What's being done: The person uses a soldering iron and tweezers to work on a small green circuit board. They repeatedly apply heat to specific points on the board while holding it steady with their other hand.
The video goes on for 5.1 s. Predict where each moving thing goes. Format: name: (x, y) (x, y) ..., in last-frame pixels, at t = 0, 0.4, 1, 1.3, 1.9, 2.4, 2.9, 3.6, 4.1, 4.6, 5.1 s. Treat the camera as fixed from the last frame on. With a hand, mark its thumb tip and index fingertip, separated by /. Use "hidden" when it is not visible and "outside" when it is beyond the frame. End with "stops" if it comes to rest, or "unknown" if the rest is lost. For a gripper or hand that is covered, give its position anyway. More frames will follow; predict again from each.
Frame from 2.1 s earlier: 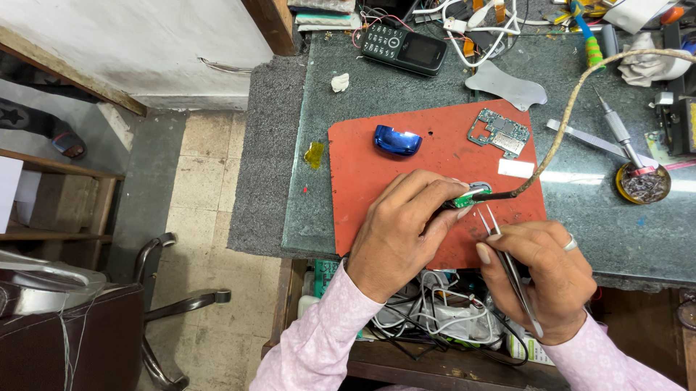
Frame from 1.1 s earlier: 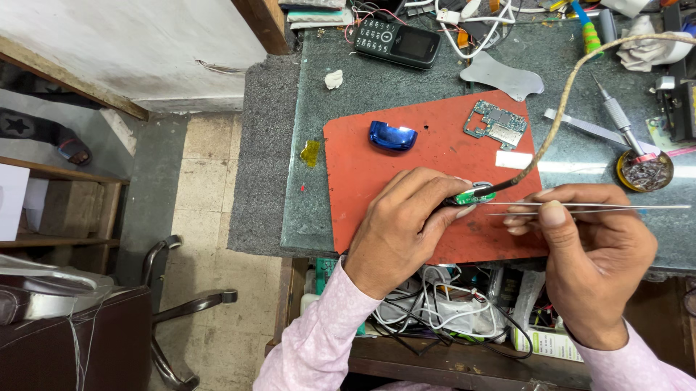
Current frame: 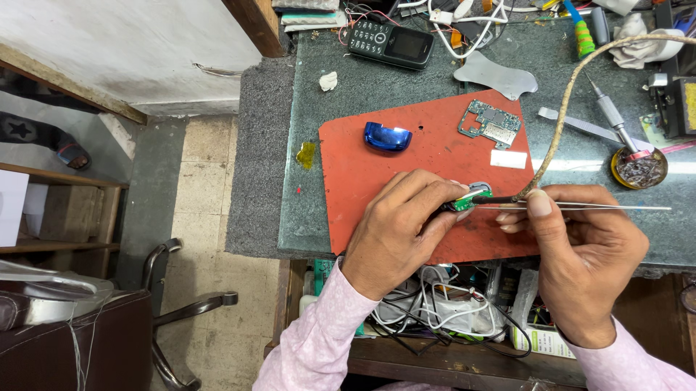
metal tweezers: (574, 206) (574, 209) (573, 209) (573, 210) (574, 210) (573, 210) (573, 209) (573, 207) (579, 208) (587, 216) (583, 233)
beige charging cable with black plug: (573, 83) (573, 81) (571, 81) (571, 81) (573, 81) (573, 81) (576, 83) (576, 84) (566, 82) (560, 76) (558, 77)
left hand: (454, 216)/(461, 191) (454, 217)/(460, 194) (456, 216)/(461, 192) (455, 217)/(461, 193) (455, 217)/(463, 193) (456, 217)/(462, 193) (454, 217)/(462, 195) (456, 217)/(461, 194) (455, 218)/(459, 193) (462, 214)/(462, 187) (463, 229)/(487, 171)
right hand: (541, 198)/(537, 203) (540, 199)/(537, 206) (538, 198)/(535, 205) (538, 198)/(535, 205) (539, 198)/(536, 206) (539, 198)/(534, 205) (539, 200)/(534, 205) (539, 199)/(534, 205) (544, 198)/(540, 204) (549, 205)/(539, 209) (547, 216)/(528, 216)

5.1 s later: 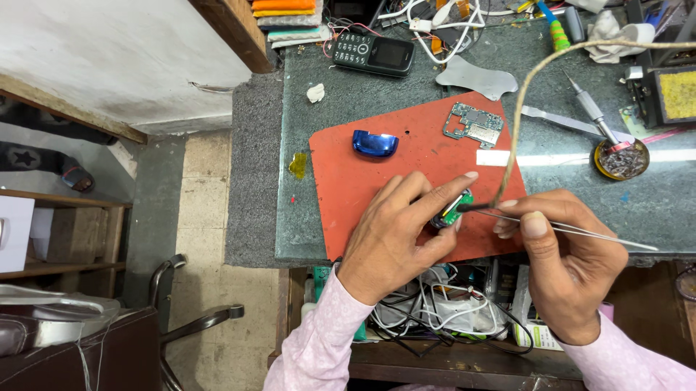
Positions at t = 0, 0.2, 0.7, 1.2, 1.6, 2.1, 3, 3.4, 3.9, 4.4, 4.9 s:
metal tweezers: (565, 228) (571, 219) (563, 223) (548, 221) (549, 222) (549, 224) (546, 224) stops
beige charging cable with black plug: (530, 79) (545, 82) (527, 67) (540, 63) stops
left hand: (451, 230)/(469, 172) (448, 239)/(472, 186) (470, 230)/(462, 174) (469, 227)/(463, 176) (468, 227)/(464, 177) (460, 231)/(462, 176) (466, 230)/(461, 176) stops
right hand: (530, 213)/(513, 214) (531, 209)/(520, 207) (520, 217)/(519, 204) (513, 220)/(518, 202) (512, 221)/(516, 204) stops

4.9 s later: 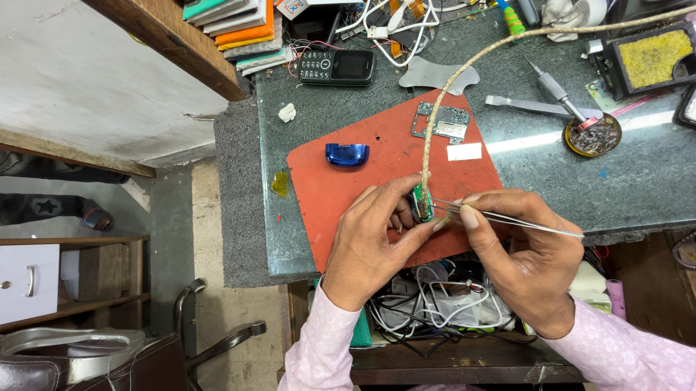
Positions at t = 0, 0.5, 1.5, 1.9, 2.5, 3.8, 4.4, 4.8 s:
blue earbud case with green circuit board: (421, 203) (422, 203) (421, 203) (422, 203) (419, 194) (417, 190) (404, 194) (397, 206)
metal tweezers: (507, 219) (508, 218) (505, 218) (504, 219) (534, 202) (521, 201) (513, 249) (516, 173)
beige charging cable with black plug: (478, 56) (479, 56) (475, 56) (474, 56) (451, 45) (471, 38) (489, 31) (476, 53)
left hand: (437, 226)/(423, 177) (437, 225)/(424, 176) (437, 226)/(424, 174) (437, 226)/(422, 175) (425, 214)/(417, 170) (409, 202)/(399, 156) (398, 207)/(357, 143) (396, 220)/(354, 156)
right hand: (470, 216)/(474, 203) (471, 215)/(476, 203) (469, 215)/(473, 203) (468, 216)/(473, 204) (497, 198)/(503, 186) (502, 196)/(490, 188) (460, 203)/(485, 175) (457, 162)/(450, 167)

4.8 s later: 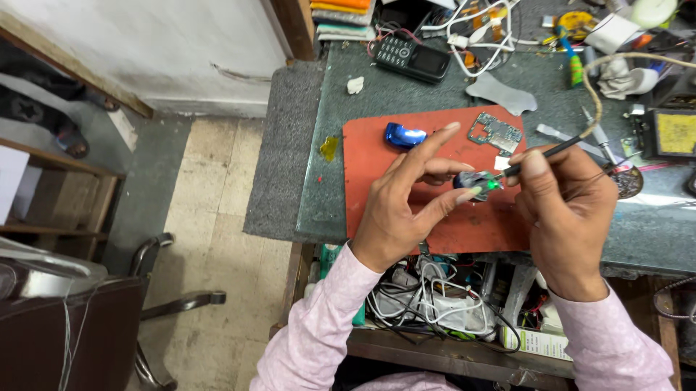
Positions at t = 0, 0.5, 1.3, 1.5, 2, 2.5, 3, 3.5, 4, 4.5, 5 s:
blue earbud case with green circuit board: (476, 185) (479, 189) (496, 202) (493, 202) (488, 191) (485, 189) (484, 187) (482, 186) (479, 184) (484, 202) (483, 205)
metal tweezers: (587, 182) (594, 163) (590, 165) (590, 168) (604, 170) (601, 176) (600, 179) (600, 180) (598, 189) (544, 207) (541, 197)
beige charging cable with black plug: (587, 71) (560, 103) (548, 101) (552, 99) (573, 106) (578, 109) (582, 108) (585, 106) (604, 91) (567, 60) (545, 89)
left hand: (467, 198)/(452, 130) (459, 202)/(469, 162) (468, 216)/(480, 186) (464, 214)/(478, 185) (459, 200)/(469, 169) (458, 196)/(468, 162) (457, 195)/(468, 160) (460, 196)/(470, 160) (470, 200)/(474, 165) (484, 219)/(489, 173) (491, 231)/(492, 176)
right hand: (534, 161)/(522, 167) (537, 157)/(522, 177) (538, 160)/(512, 173) (541, 161)/(514, 174) (549, 163)/(524, 177) (547, 165)/(528, 184) (545, 164)/(529, 187) (545, 165)/(525, 186) (536, 170)/(518, 170) (495, 188)/(494, 177) (510, 190)/(490, 175)

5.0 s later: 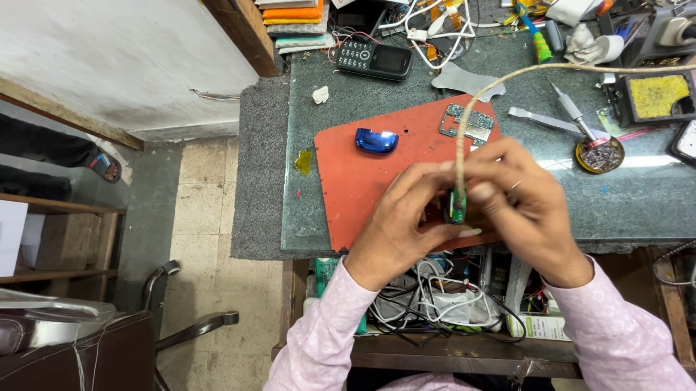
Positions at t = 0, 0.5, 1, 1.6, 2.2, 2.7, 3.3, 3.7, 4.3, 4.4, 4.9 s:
blue earbud case with green circuit board: (456, 205) (434, 187) stops
metal tweezers: (511, 190) (547, 164) (526, 166) (518, 172) (518, 175) (518, 179) (519, 175) stops
beige charging cable with black plug: (500, 80) (491, 69) (490, 72) (491, 71) (494, 69) (498, 69) (502, 67) (501, 67) (498, 67) (498, 66) (505, 66)
left hand: (467, 230)/(460, 175) (453, 210)/(436, 163) (446, 207)/(436, 157) (446, 207)/(439, 157) stops
right hand: (479, 187)/(459, 173) (522, 150)/(498, 160) (490, 177)/(493, 166) (475, 185)/(486, 169) (473, 186)/(485, 171) (470, 188)/(483, 177) (472, 186)/(482, 175) stops

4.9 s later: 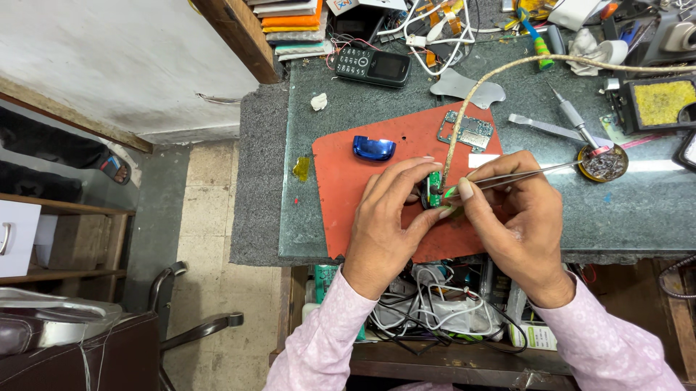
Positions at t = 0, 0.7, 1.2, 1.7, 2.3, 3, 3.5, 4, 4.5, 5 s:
blue earbud case with green circuit board: (432, 190) (432, 190) (434, 189) (435, 188) (436, 188) (435, 190) (447, 174) (434, 168) stops
metal tweezers: (511, 177) (512, 176) (514, 176) (513, 175) (513, 175) (510, 176) (522, 159) (512, 152) stops
beige charging cable with black plug: (497, 72) (501, 68) (505, 65) (508, 62) (515, 60) (516, 61) (672, 39) (672, 36) (670, 41) (674, 34)
right hand: (465, 189)/(477, 179) (466, 188)/(477, 178) (467, 187)/(477, 178) (467, 187)/(476, 178) (468, 187)/(478, 177) (466, 189)/(477, 181) (481, 173)/(486, 169) (470, 168)/(477, 164) (470, 169)/(476, 168) (470, 165)/(474, 161)

